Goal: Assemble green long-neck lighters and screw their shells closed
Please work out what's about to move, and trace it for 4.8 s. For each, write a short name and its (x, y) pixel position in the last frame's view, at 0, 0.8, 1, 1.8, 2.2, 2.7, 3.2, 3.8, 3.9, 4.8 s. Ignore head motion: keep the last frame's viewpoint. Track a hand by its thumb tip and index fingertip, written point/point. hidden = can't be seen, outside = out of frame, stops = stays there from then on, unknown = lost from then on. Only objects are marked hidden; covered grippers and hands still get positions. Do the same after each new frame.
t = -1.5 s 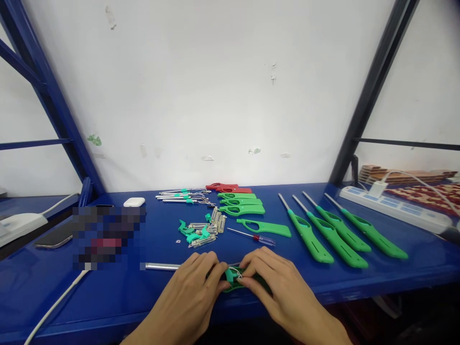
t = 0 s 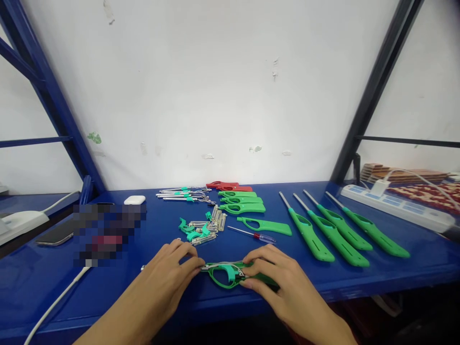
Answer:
clear lighter fuel tank: (206, 239) (206, 239) (206, 239) (207, 230) (232, 222) (230, 224) (230, 218) stops
left hand: (193, 263)/(205, 268) (186, 240)/(192, 244) (193, 241)/(197, 242) (199, 229)/(198, 227) (182, 249)/(186, 246) (189, 242)/(192, 250) (207, 218)/(212, 214) (205, 215)/(210, 218) stops
right hand: (243, 280)/(243, 283) (251, 265)/(245, 266) (249, 264)/(244, 269) (205, 239)/(199, 231) (230, 225)/(227, 229) (229, 229)/(226, 228) (226, 221)/(224, 220) (221, 227)/(219, 224) stops

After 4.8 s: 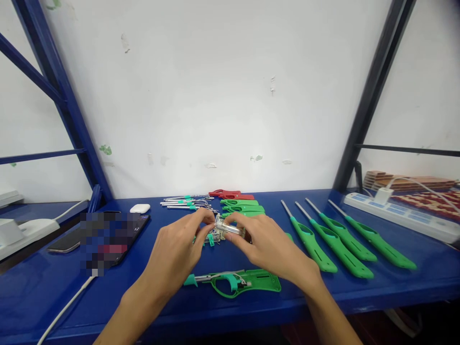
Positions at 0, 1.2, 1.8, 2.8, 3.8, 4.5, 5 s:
clear lighter fuel tank: (230, 228) (229, 225) (230, 226) (230, 230) (255, 237) (257, 267) (257, 269)
left hand: (209, 221)/(213, 227) (200, 226)/(199, 242) (203, 225)/(200, 244) (193, 233)/(197, 246) (236, 266)/(243, 270) (227, 264)/(238, 268) (230, 266)/(240, 270)
right hand: (225, 233)/(224, 232) (224, 229)/(217, 222) (224, 229)/(217, 222) (220, 235)/(216, 242) (249, 240)/(245, 239) (254, 271)/(242, 263) (255, 273)/(243, 267)

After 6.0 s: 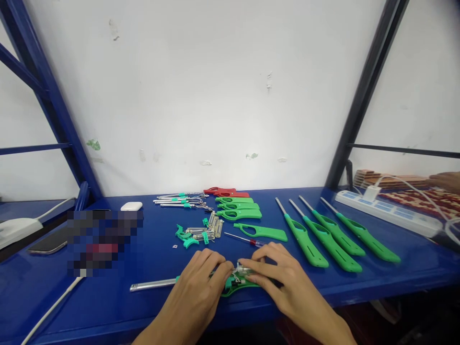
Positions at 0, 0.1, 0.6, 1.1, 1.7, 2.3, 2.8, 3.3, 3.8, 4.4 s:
left hand: (224, 269)/(235, 272) (223, 270)/(235, 272) (225, 270)/(234, 273) (224, 270)/(236, 274) (226, 271)/(237, 274) (225, 271)/(236, 273) (225, 270)/(234, 273) (226, 270)/(234, 271) (217, 282)/(231, 270) (216, 282)/(230, 272)

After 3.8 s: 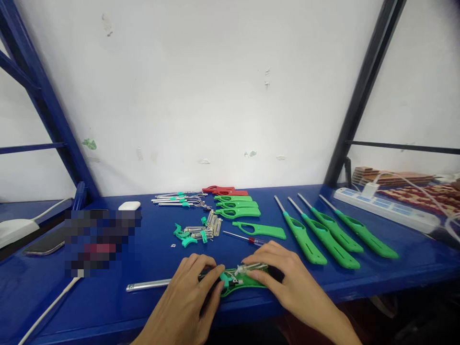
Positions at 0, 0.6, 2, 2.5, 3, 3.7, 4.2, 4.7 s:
clear lighter fuel tank: (252, 267) (253, 268) (248, 272) (247, 272) (247, 272) (248, 272) (247, 274) (249, 276)
left hand: (215, 281)/(229, 268) (214, 281)/(229, 271) (214, 282)/(231, 273) (214, 282)/(231, 272) (215, 280)/(228, 272) (214, 280)/(229, 275) (222, 287)/(232, 269) (225, 292)/(236, 278)
right hand: (246, 271)/(241, 268) (248, 271)/(238, 268) (247, 267)/(235, 268) (248, 267)/(236, 269) (249, 269)/(237, 270) (249, 266)/(236, 270) (250, 270)/(236, 272) (250, 274)/(242, 283)

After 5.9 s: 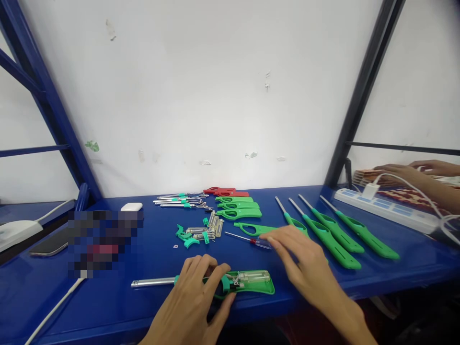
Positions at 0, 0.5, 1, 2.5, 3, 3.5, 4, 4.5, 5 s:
green long-neck lighter body with metal neck: (224, 284) (218, 284) (218, 284) (218, 283) (222, 281) (220, 285) (218, 284) (216, 269) (216, 269)
green lighter shell half cover: (261, 230) (263, 229) (239, 259) (232, 282) (237, 281) (236, 286) (233, 284) (233, 267) (232, 266)
left hand: (224, 288)/(233, 268) (186, 258)/(197, 253) (180, 255)/(192, 246) (180, 278)/(182, 272) (194, 275)/(201, 267) (190, 275)/(206, 271) (194, 277)/(207, 266) (190, 270)/(203, 261) (191, 268)/(206, 260)
right hand: (271, 238)/(258, 238) (271, 233)/(264, 230) (281, 259)/(248, 250) (249, 282)/(233, 274) (237, 296)/(232, 275) (230, 309)/(225, 272) (226, 303)/(219, 276) (232, 279)/(226, 264) (238, 279)/(230, 263)

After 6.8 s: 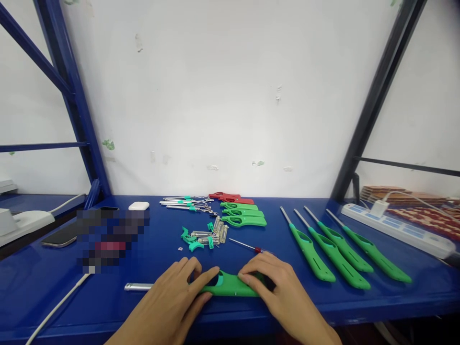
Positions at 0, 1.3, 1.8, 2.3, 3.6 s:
right hand: (241, 274)/(238, 282) (224, 256)/(217, 255) (214, 253)/(211, 259) (233, 255)/(226, 262) (260, 267)/(261, 276)

